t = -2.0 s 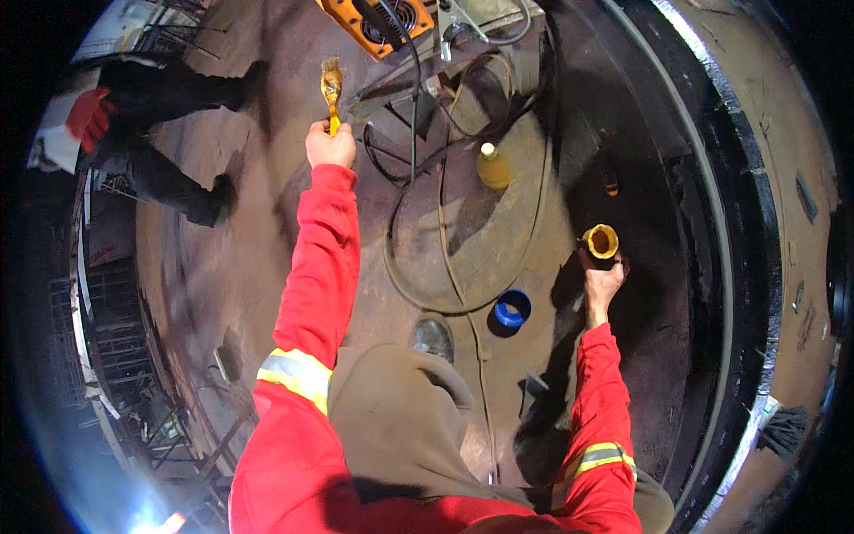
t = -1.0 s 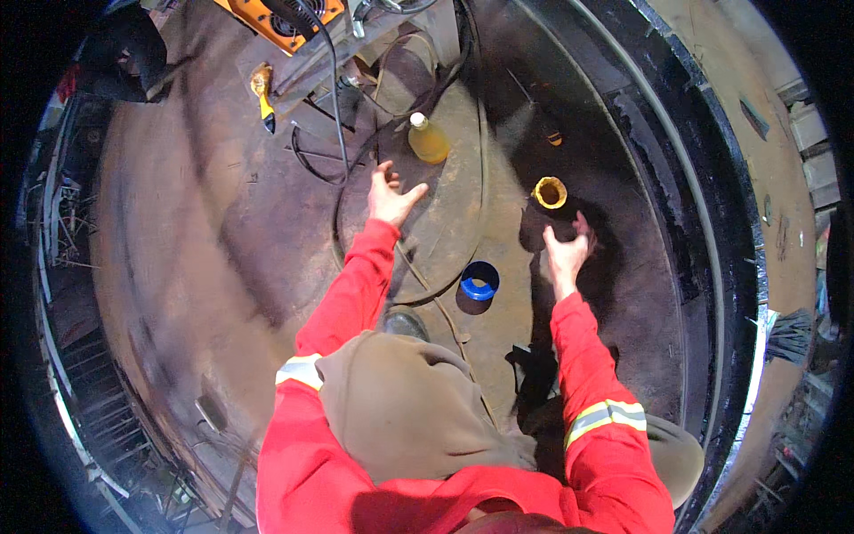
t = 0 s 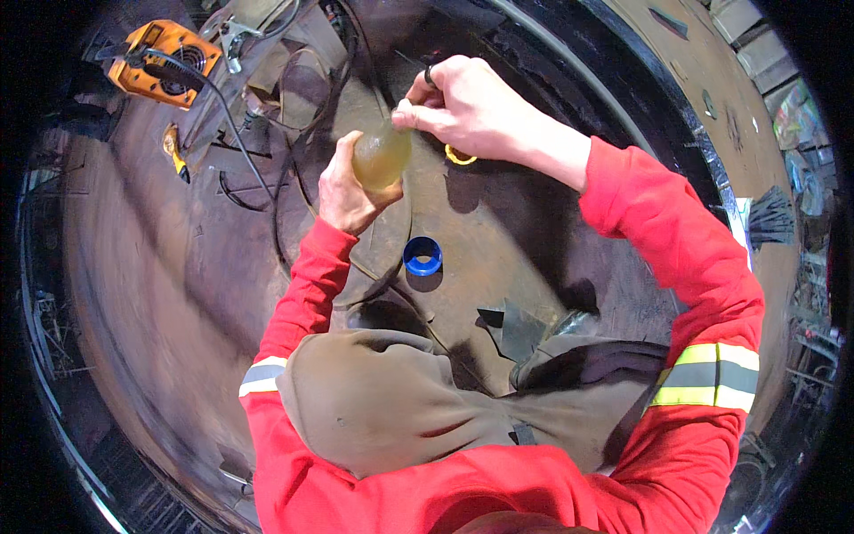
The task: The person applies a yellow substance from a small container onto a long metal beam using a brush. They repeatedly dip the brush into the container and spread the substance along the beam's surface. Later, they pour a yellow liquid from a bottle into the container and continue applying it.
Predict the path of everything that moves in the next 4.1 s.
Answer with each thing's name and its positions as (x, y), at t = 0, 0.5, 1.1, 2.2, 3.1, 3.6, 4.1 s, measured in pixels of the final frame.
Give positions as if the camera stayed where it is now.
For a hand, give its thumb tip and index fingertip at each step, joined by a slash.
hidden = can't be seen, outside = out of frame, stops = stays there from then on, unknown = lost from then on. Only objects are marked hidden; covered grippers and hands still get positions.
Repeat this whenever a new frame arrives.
clear bottle of yellow liquid: (382, 155) (388, 194) (413, 133) (452, 134) (452, 132) stops
small white bottle cap: (390, 109) (496, 114) (519, 200) hidden hidden hidden hidden
left hand: (399, 179)/(364, 136) (390, 229)/(386, 177) (379, 154)/(398, 109) (423, 146)/(442, 109) (420, 142)/(442, 103) stops
right hand: (400, 120)/(418, 110) (498, 133)/(493, 111) (511, 200)/(514, 194) (527, 206)/(528, 204) stops

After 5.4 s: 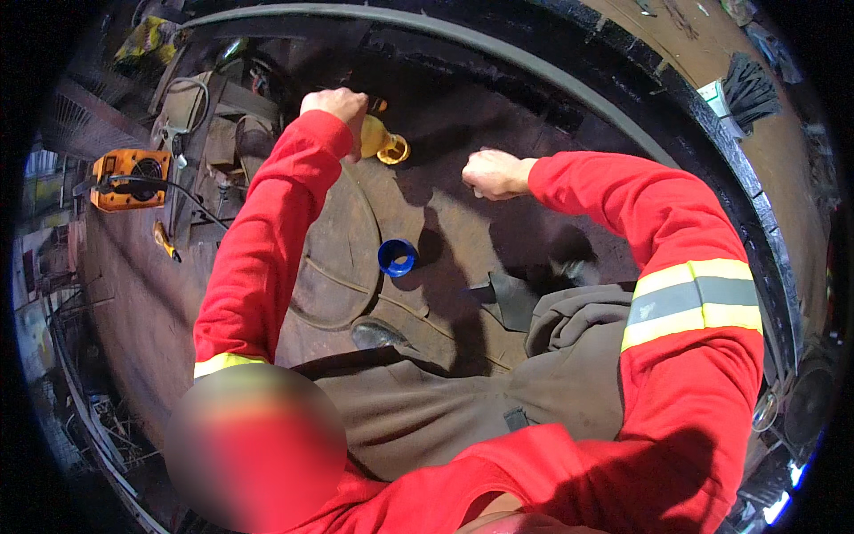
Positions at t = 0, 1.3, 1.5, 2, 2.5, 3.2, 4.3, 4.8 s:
left hand: (345, 153)/(349, 121) (344, 157)/(352, 108) (344, 158)/(350, 110) (342, 155)/(349, 108) (339, 148)/(346, 115) (340, 149)/(348, 112) (347, 153)/(365, 96) (351, 147)/(370, 97)

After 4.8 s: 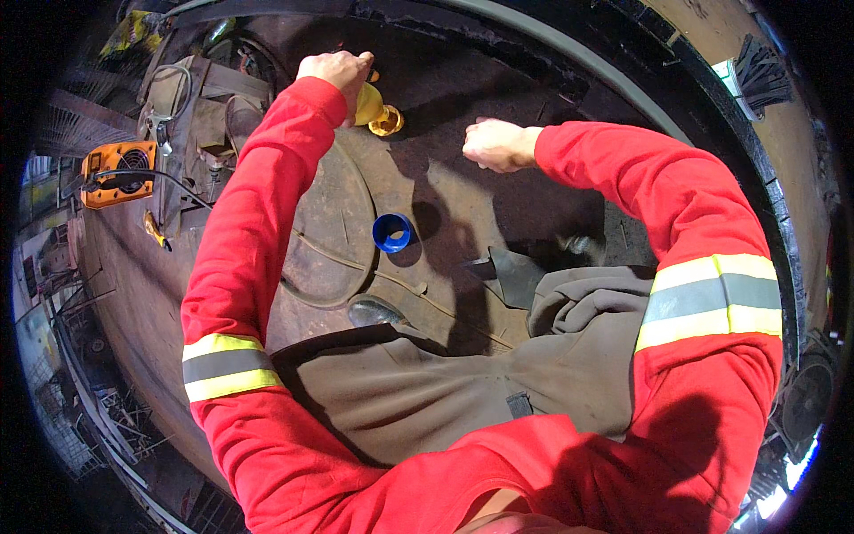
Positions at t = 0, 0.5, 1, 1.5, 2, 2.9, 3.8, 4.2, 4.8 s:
left hand: (339, 120)/(357, 67) (336, 116)/(357, 65) (335, 116)/(355, 65) (332, 117)/(353, 66) (326, 116)/(347, 65) (322, 116)/(340, 70) stops

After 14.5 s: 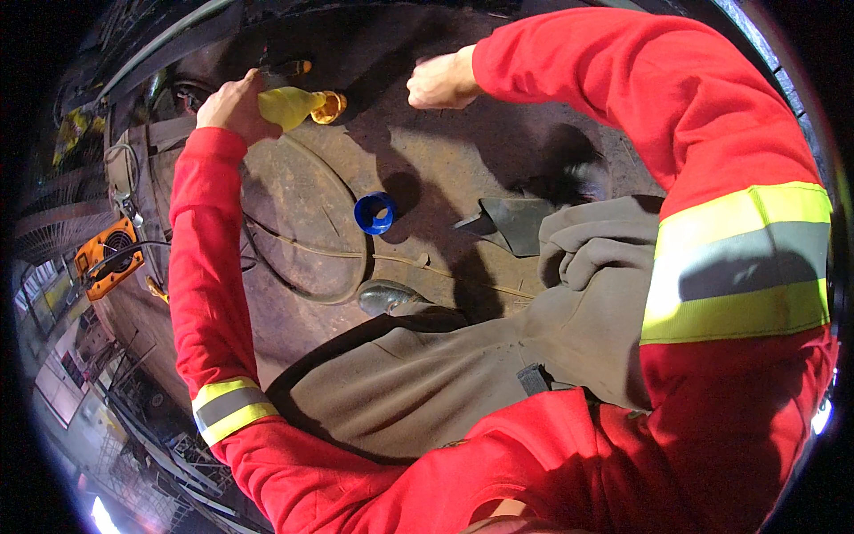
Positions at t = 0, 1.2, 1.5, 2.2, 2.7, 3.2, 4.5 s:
clear bottle of yellow liquid: (283, 107) (279, 155) (238, 158) (299, 161) (298, 158) (167, 137) (190, 138)
small white bottle cap: hidden (396, 104) (392, 91) (396, 89) (391, 89) (302, 65) (182, 57)
left hand: (268, 130)/(256, 87) (294, 188)/(261, 169) (263, 191)/(226, 166) (305, 188)/(273, 175) (306, 185)/(274, 174) (199, 155)/(160, 158) (215, 170)/(170, 154)
right hand: (438, 99)/(437, 95) (403, 104)/(398, 97) (393, 97)/(398, 86) (403, 90)/(402, 81) (393, 94)/(396, 82) (310, 65)/(311, 61) (188, 50)/(192, 48)

